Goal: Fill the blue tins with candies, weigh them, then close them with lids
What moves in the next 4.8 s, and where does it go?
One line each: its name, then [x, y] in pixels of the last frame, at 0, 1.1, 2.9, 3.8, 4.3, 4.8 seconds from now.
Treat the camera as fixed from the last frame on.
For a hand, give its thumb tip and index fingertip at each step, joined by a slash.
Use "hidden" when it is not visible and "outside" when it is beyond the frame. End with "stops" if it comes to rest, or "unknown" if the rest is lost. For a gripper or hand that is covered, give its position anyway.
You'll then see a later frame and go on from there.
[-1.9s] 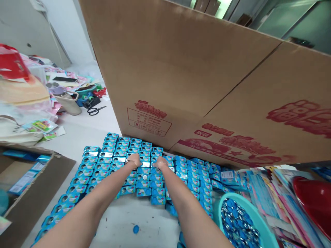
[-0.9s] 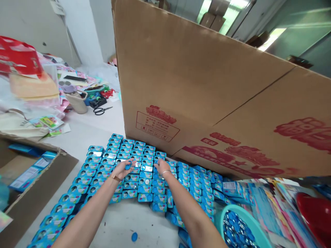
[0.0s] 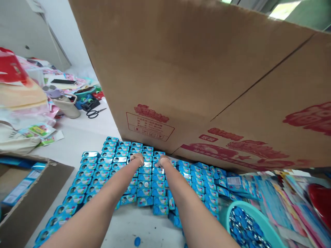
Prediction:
handful of blue wrapped candies: hidden hidden [126, 169] [114, 193] [105, 211] hidden
left hand: [147, 158]/[145, 157] [146, 158]/[144, 157] [134, 159]/[134, 162] [146, 152]/[143, 151] [109, 198]/[112, 192] [123, 204]/[125, 196]
right hand: [156, 167]/[159, 163] [155, 167]/[158, 165] [174, 164]/[170, 166] unknown

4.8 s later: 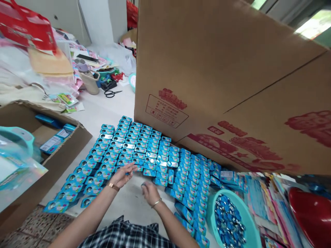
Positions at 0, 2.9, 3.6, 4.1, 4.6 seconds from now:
left hand: [134, 167]/[136, 163] [126, 149]/[125, 153] [124, 168]/[125, 165] [127, 170]/[129, 171] [131, 168]/[131, 166]

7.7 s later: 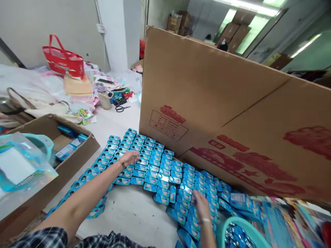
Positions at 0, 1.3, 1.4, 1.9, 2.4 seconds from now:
left hand: [138, 150]/[139, 153] [141, 157]/[139, 155] [141, 157]/[139, 155] unknown
right hand: [195, 188]/[192, 196] [142, 154]/[145, 156] [145, 153]/[147, 155] [143, 152]/[145, 152] [156, 158]/[158, 163]

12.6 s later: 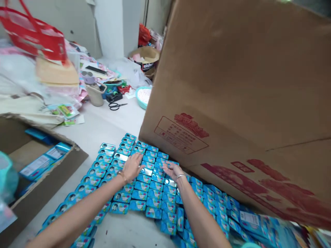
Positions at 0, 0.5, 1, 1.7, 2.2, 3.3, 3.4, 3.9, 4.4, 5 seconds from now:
blue rectangular candy tin: [178, 242] [178, 242] [178, 242] [178, 242] [178, 242] [181, 237] [180, 239] [157, 243] outside [154, 236]
left hand: [145, 164]/[143, 155] [144, 176]/[142, 160] [143, 174]/[141, 160] [167, 158]/[164, 154] [168, 162]/[164, 153] [168, 156]/[166, 153] [167, 155]/[166, 153] outside outside outside/[159, 246]

